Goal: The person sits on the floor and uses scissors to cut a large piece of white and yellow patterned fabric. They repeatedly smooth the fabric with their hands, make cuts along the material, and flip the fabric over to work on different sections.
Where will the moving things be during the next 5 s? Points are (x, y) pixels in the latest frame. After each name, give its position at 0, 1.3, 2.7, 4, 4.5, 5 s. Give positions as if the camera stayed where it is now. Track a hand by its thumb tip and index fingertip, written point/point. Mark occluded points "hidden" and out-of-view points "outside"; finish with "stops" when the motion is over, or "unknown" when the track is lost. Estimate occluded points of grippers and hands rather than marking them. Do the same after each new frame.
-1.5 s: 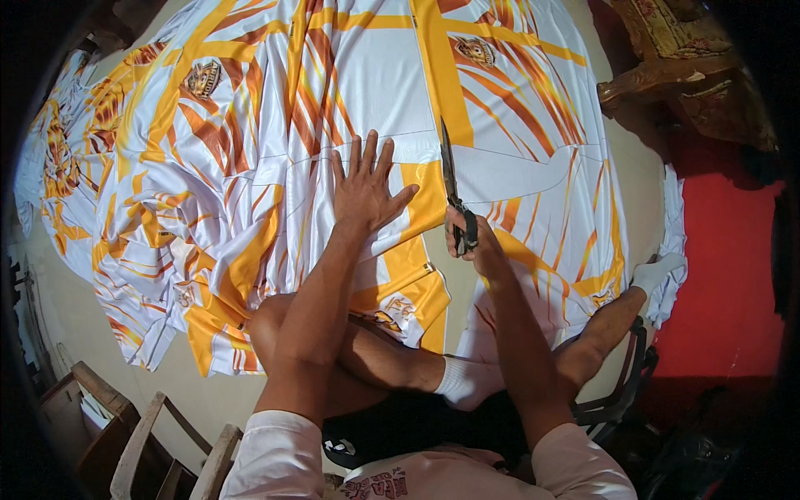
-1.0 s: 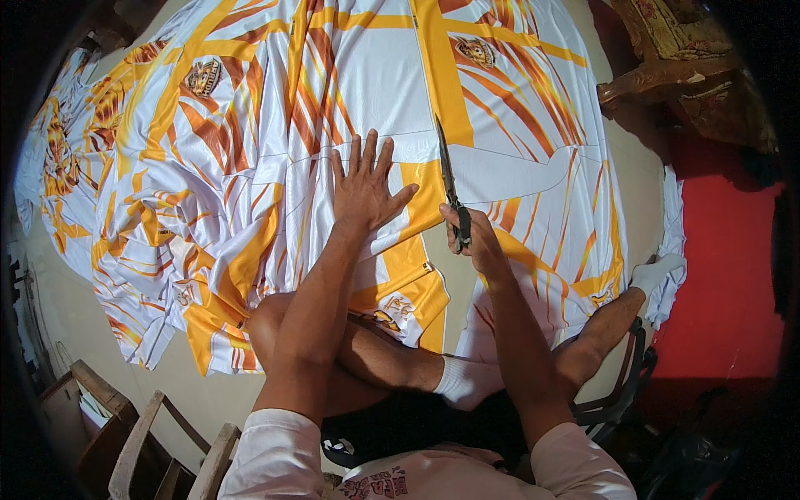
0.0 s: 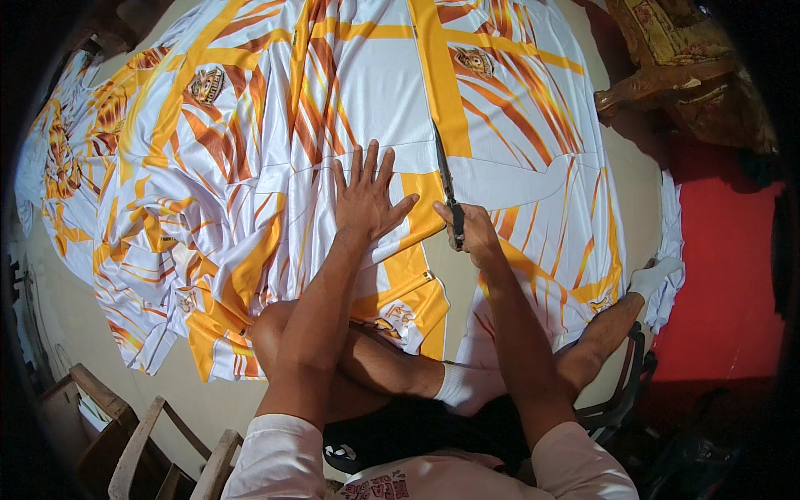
large black-handled scissors: (450, 192) (447, 164) (439, 134) (436, 108) (436, 105) (436, 100)
white and yellow patterned fabric: (345, 182) hidden hidden (335, 163) stops
right hand: (437, 201)/(451, 226) (434, 170)/(453, 192) (425, 135)/(445, 163) (425, 108)/(439, 138) (423, 105)/(442, 132) (421, 97)/(437, 123)

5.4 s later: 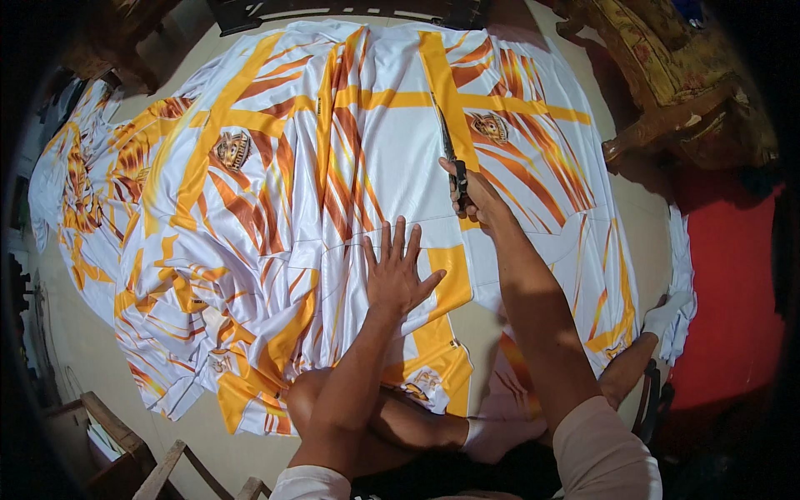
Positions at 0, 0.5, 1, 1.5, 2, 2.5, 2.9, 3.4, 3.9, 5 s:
large black-handled scissors: (452, 161) (449, 156) (447, 147) (498, 192) (596, 275) (605, 327) (545, 325) (490, 293) (481, 299) (466, 261)
white and yellow patterned fabric: hidden hidden hidden (357, 235) (355, 228) (334, 239) (351, 251) (359, 235) (359, 250) (349, 247)
right hand: (440, 161)/(457, 187) (438, 159)/(457, 182) (436, 147)/(456, 170) (495, 204)/(501, 221) (588, 298)/(600, 288) (598, 343)/(605, 337) (538, 344)/(540, 347) (486, 321)/(495, 333) (473, 319)/(481, 333) (458, 272)/(470, 293)

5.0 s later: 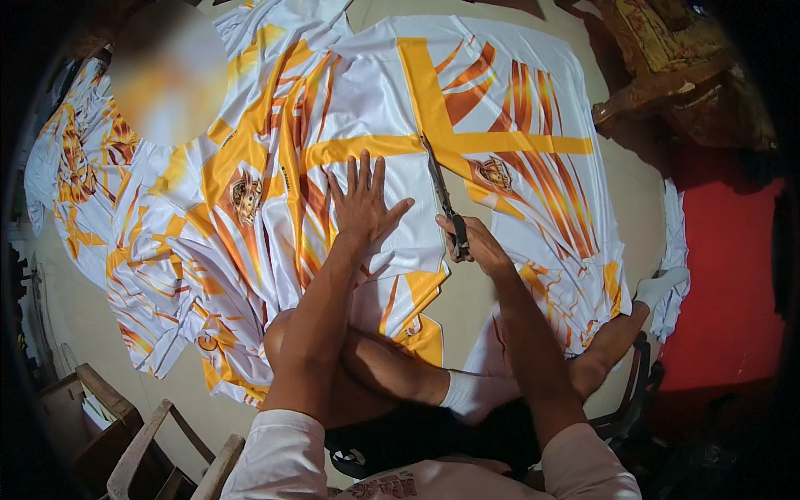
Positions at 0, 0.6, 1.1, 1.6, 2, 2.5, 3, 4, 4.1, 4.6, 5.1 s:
large black-handled scissors: (446, 206) (444, 206) (440, 205) (439, 205) (442, 202) (438, 192) (439, 194) (434, 179) (433, 174) (430, 166) (429, 156)
right hand: (438, 217)/(450, 240) (435, 218)/(449, 240) (430, 216)/(443, 239) (428, 218)/(444, 240) (434, 213)/(447, 238) (430, 203)/(444, 227) (426, 205)/(444, 227) (421, 186)/(439, 210) (423, 182)/(440, 207) (421, 172)/(436, 197) (416, 164)/(434, 187)

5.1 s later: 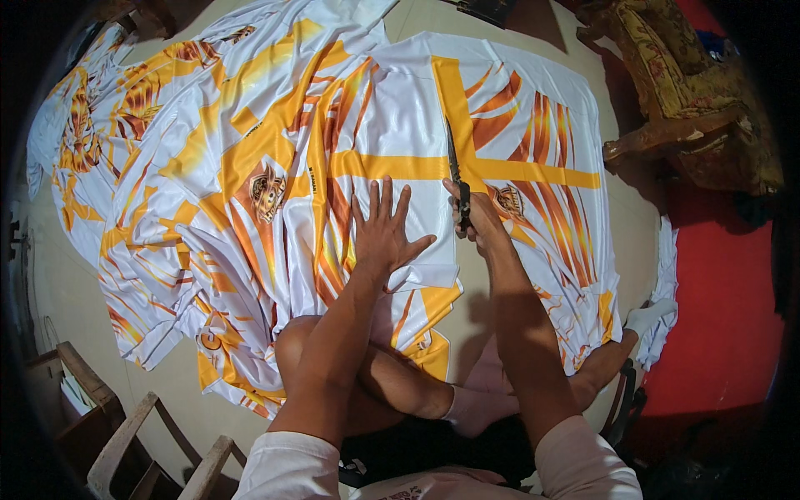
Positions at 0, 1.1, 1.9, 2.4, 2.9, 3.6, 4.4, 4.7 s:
large black-handled scissors: (458, 177) (455, 164) (453, 150) (453, 140) (452, 141) (450, 131) (446, 120) (446, 111)
right hand: (444, 183)/(458, 208) (444, 167)/(458, 193) (440, 150)/(455, 176) (443, 141)/(456, 166) (440, 142)/(456, 164) (436, 131)/(452, 153) (434, 118)/(451, 142) (436, 109)/(450, 136)

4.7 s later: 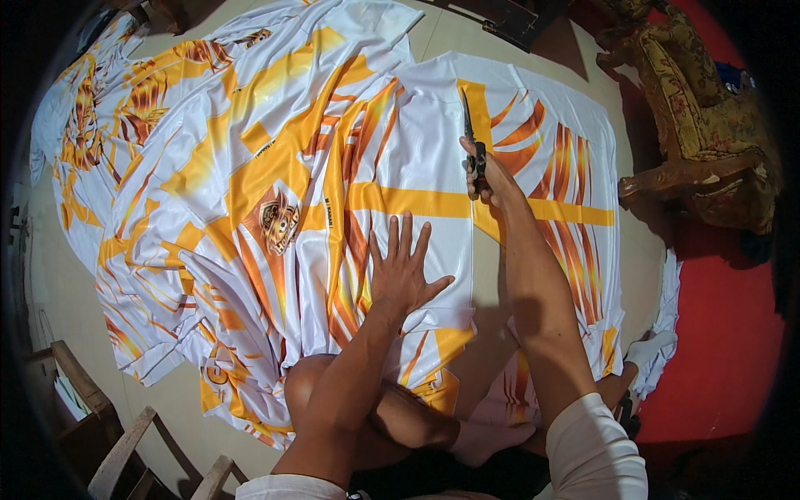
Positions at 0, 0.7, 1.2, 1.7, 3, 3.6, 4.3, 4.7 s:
large black-handled scissors: (472, 142) (471, 132) (472, 131) (469, 126) (620, 340) (508, 299) (491, 254) (490, 234)
white and yellow patterned fabric: hidden hidden hidden hidden (325, 212) (345, 227) stops
right hand: (462, 140)/(474, 169) (461, 129)/(474, 158) (459, 130)/(472, 156) (458, 119)/(469, 148) (605, 352)/(608, 353) (495, 328)/(498, 334) (482, 281)/(490, 299) (484, 246)/(494, 267)

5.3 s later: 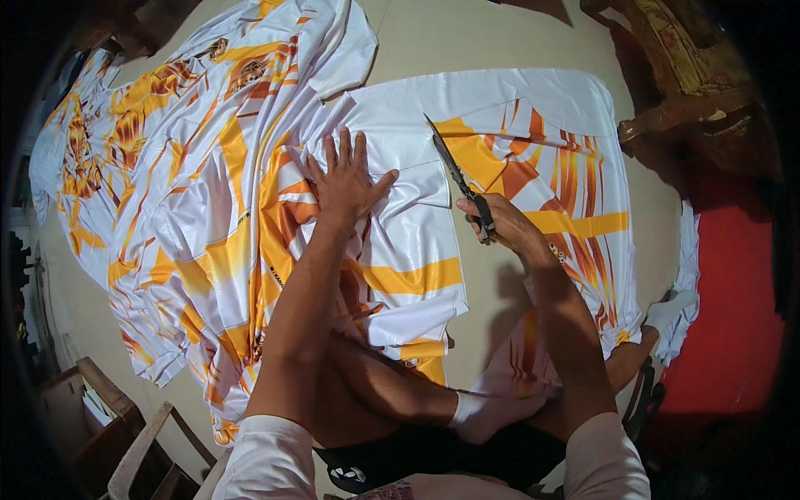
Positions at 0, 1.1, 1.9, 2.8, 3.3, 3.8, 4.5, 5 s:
large black-handled scissors: (462, 184) (493, 229) (457, 179) (451, 174) (445, 163) (443, 160) (431, 132) (423, 114)
white and yellow patterned fabric: (319, 219) (318, 218) (310, 224) hidden hidden hidden (306, 226) (302, 228)
left hand: (393, 174)/(356, 133) (399, 165)/(385, 132) (403, 192)/(357, 148) unknown
right hand: (460, 199)/(474, 220) (495, 254)/(510, 272) (454, 195)/(472, 215) (444, 188)/(467, 206) (437, 175)/(460, 197) (431, 172)/(454, 190) (420, 140)/(444, 162) (409, 120)/(435, 138)

